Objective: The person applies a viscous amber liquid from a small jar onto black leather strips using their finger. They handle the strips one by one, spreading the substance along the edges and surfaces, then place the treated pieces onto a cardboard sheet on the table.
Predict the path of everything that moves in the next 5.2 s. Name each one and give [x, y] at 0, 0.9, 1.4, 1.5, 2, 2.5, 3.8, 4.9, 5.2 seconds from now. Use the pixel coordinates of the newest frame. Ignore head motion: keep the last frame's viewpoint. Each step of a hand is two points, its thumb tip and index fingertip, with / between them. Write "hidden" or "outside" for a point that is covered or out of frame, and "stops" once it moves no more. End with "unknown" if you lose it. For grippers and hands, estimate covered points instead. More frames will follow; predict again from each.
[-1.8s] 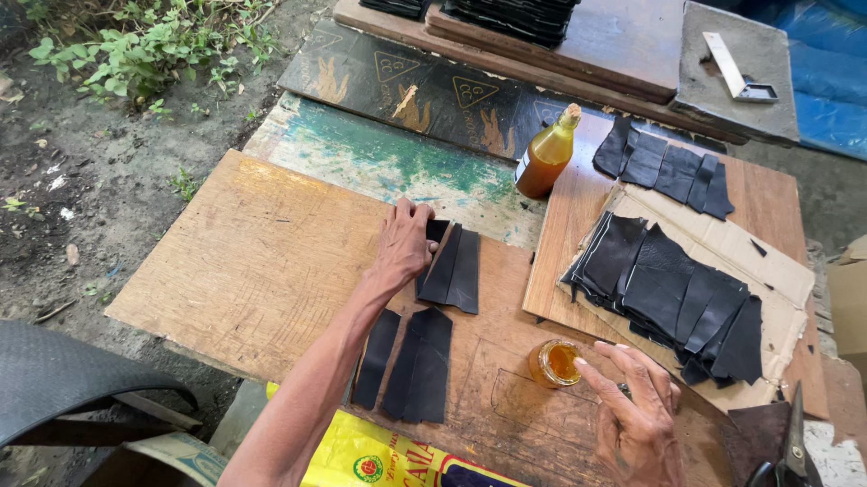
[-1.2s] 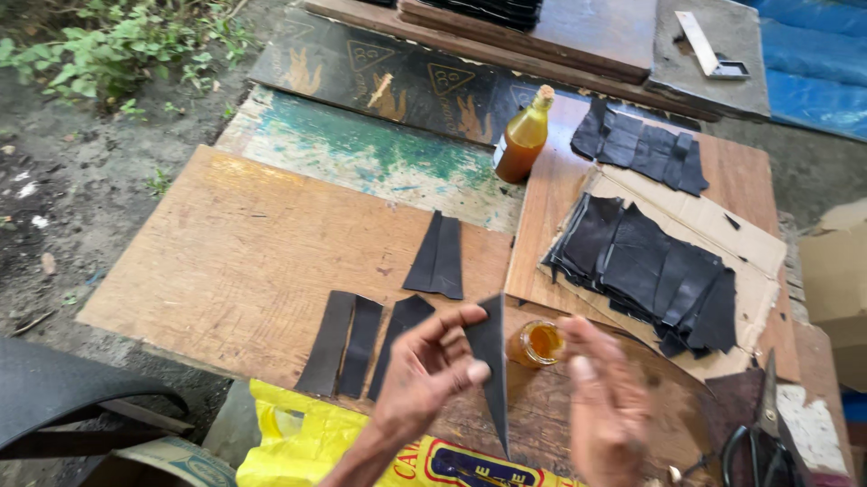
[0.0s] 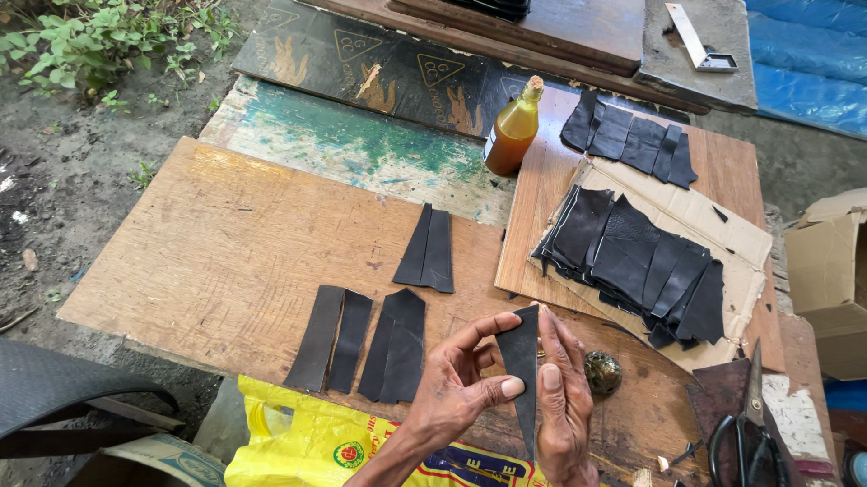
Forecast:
triangular black leather piece: [522, 360] [517, 342] [527, 360] [526, 360] [485, 337] [506, 327] [498, 309] [481, 295] [478, 290]
left hand: [522, 388]/[517, 318] [518, 370]/[512, 302] [522, 386]/[522, 319] [520, 386]/[522, 320] [487, 362]/[482, 312] [509, 379]/[499, 301] [504, 356]/[486, 282] [494, 337]/[468, 269] [492, 331]/[464, 265]
right hand: [556, 364]/[547, 313] [544, 388]/[538, 343] [567, 358]/[553, 318] [566, 357]/[552, 318] [570, 366]/[542, 352] [532, 372]/[534, 322] [524, 407]/[521, 360] [557, 402]/[523, 355] [546, 404]/[522, 354]

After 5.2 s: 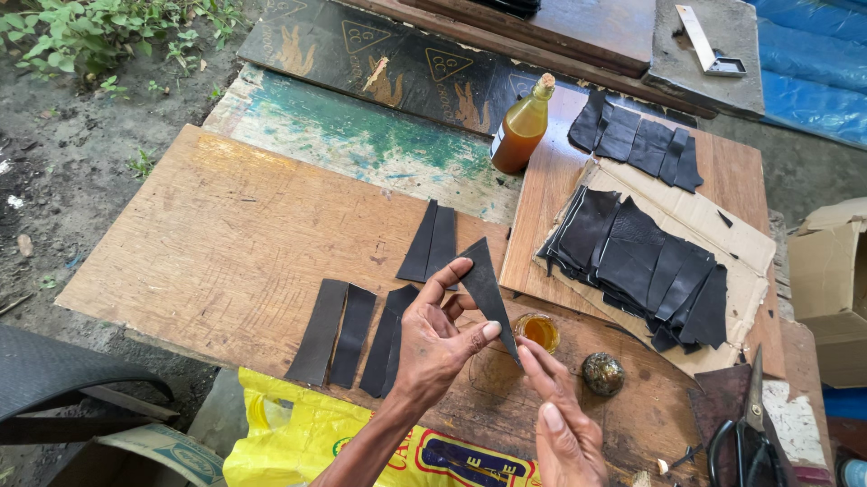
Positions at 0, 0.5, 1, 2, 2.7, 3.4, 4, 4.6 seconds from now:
triangular black leather piece: [485, 287] [464, 282] [449, 306] [518, 385] [520, 380] [521, 373] [517, 362] [515, 347]
left hand: [498, 329]/[470, 262] [468, 305]/[449, 262] [438, 315]/[416, 280] [503, 414]/[517, 364] [508, 410]/[521, 360] [511, 401]/[523, 352] [509, 387]/[517, 335] [508, 375]/[515, 324]
right hand: [551, 403]/[527, 352] [566, 372]/[550, 358] [574, 358]/[547, 348] [543, 357]/[555, 312] [546, 366]/[556, 321] [546, 372]/[554, 323] [544, 387]/[541, 350] [536, 386]/[538, 328]

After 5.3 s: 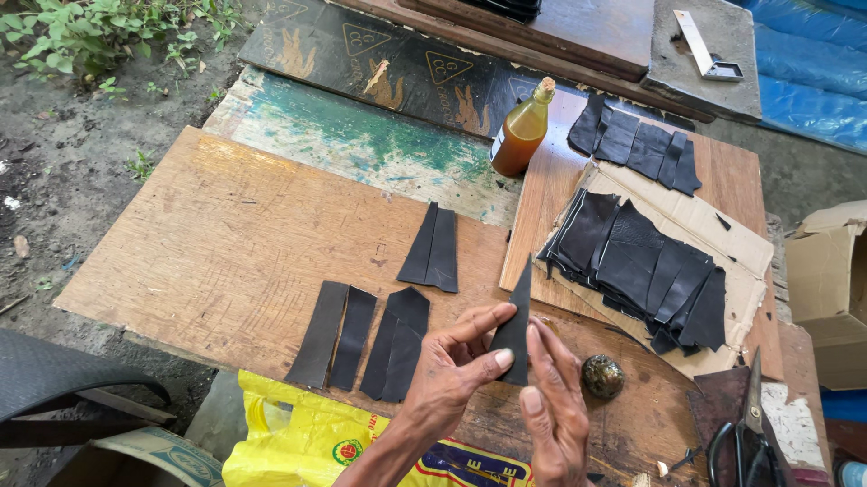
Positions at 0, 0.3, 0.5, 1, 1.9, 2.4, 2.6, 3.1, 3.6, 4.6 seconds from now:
triangular black leather piece: [513, 334] [506, 325] [502, 323] [503, 328] [506, 326] [520, 377] [518, 399] [496, 334] [478, 377] [449, 332]
left hand: [512, 362]/[513, 310] [507, 353]/[504, 299] [502, 351]/[499, 298] [498, 350]/[496, 302] [501, 351]/[501, 300] [503, 402]/[518, 346] [500, 418]/[521, 360] [499, 368]/[490, 315] [345, 380]/[326, 334] [348, 358]/[329, 315]
right hand: [534, 388]/[536, 331] [526, 399]/[525, 346] [526, 402]/[522, 361] [546, 418]/[527, 359] [560, 424]/[532, 361] [552, 379]/[549, 316] [565, 354]/[570, 294] [505, 376]/[560, 316] [493, 349]/[457, 267] [488, 304]/[503, 236]

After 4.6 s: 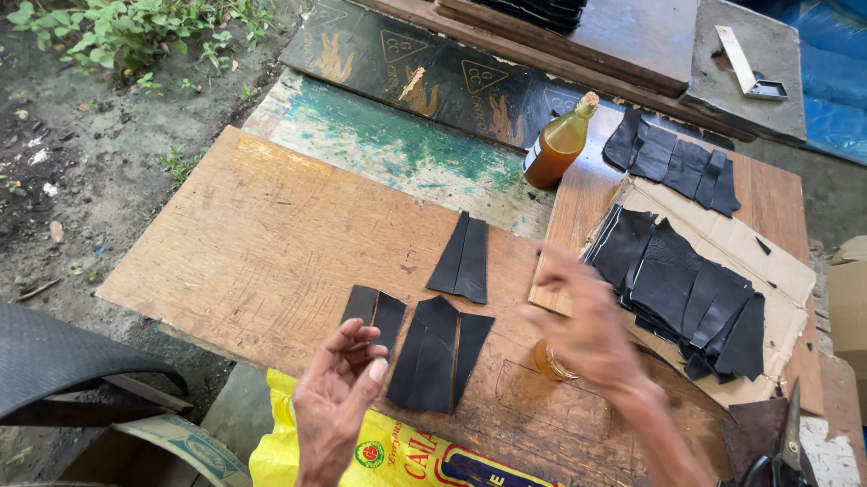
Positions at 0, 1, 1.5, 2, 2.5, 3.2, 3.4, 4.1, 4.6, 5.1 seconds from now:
tapered black leather strip: [448, 257] [449, 246] [454, 247] [514, 371] [551, 400] [566, 409] [565, 406] [559, 383] [572, 400] [573, 403]
small glass jar of amber glue: [551, 360] [621, 373] [630, 380] [628, 381] [651, 384] stops
left hand: [380, 364]/[361, 320] [450, 262]/[430, 254] [447, 257]/[443, 247] [504, 376]/[500, 353] [546, 398]/[533, 347] [569, 430]/[562, 351] [570, 427]/[560, 349] [563, 403]/[551, 325] [578, 427]/[568, 341] [577, 427]/[569, 342]
right hand: [521, 318]/[538, 250] [642, 403]/[626, 373] [661, 410]/[631, 397] [662, 408]/[632, 392] [635, 394]/[628, 374] [591, 393]/[589, 345] [588, 395]/[586, 348] [590, 425]/[581, 380] [616, 399]/[603, 332] [616, 395]/[601, 331]

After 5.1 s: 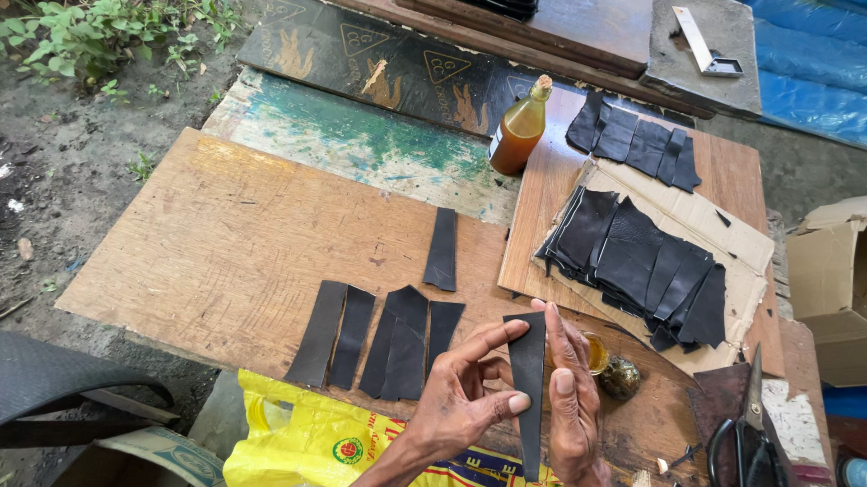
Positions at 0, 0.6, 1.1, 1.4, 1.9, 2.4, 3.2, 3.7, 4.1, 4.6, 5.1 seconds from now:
tapered black leather strip: [528, 383] [515, 359] [492, 346] [499, 346] [508, 346] [521, 343] [530, 355] [517, 338] [501, 322] [496, 319] [526, 367]
small glass jar of amber glue: [593, 354] [593, 354] [574, 355] stops
left hand: [531, 405]/[524, 324] [518, 380]/[506, 303] [498, 372]/[482, 306] [504, 381]/[489, 304] [510, 386]/[499, 308] [526, 392]/[509, 301] [531, 403]/[518, 308] [523, 384]/[502, 293] [513, 370]/[484, 281] [511, 368]/[478, 278] [521, 417]/[515, 318]
right hand: [566, 372]/[554, 310] [553, 420]/[536, 364] [615, 388]/[582, 358] [610, 387]/[572, 355] [620, 391]/[587, 371] [565, 404]/[560, 346] [564, 393]/[551, 331] [555, 423]/[537, 362] [547, 429]/[532, 380] [550, 437]/[536, 397] [555, 398]/[544, 331]

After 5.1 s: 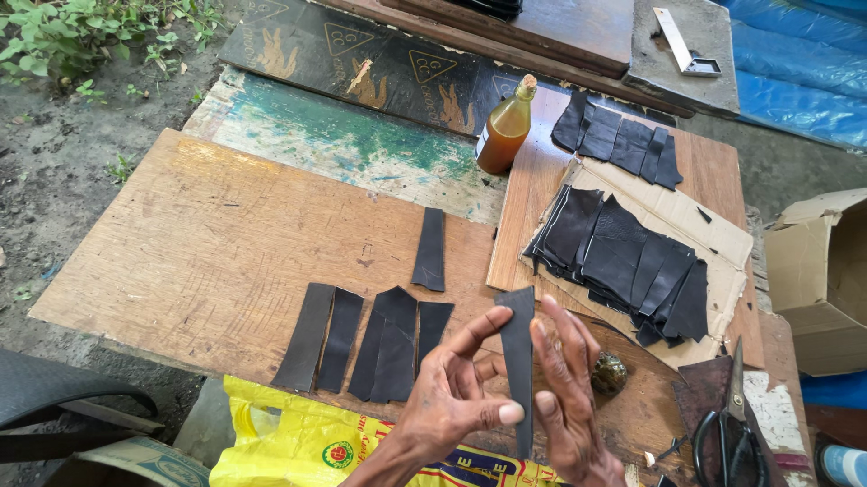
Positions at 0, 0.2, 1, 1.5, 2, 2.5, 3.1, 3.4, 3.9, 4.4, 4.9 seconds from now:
tapered black leather strip: [519, 361] [522, 384] [475, 346] [494, 371] [475, 393] [501, 409] [513, 418] [511, 415] [513, 418] [514, 414] [512, 400]
left hand: [514, 411]/[507, 313] [498, 424]/[510, 331] [499, 449]/[473, 372] [427, 381]/[419, 363] [478, 380]/[465, 337] [504, 396]/[510, 358] [515, 403]/[522, 350] [515, 399]/[521, 347] [515, 401]/[525, 349] [517, 399]/[524, 346] [516, 386]/[518, 326]
right hand: [548, 392]/[537, 325] [577, 363]/[568, 295] [511, 317]/[567, 263] [516, 331]/[542, 268] [622, 352]/[589, 339] [616, 374]/[580, 361] [547, 379]/[545, 334] [548, 387]/[542, 348] [552, 381]/[545, 339] [560, 386]/[554, 329] [547, 398]/[541, 344]

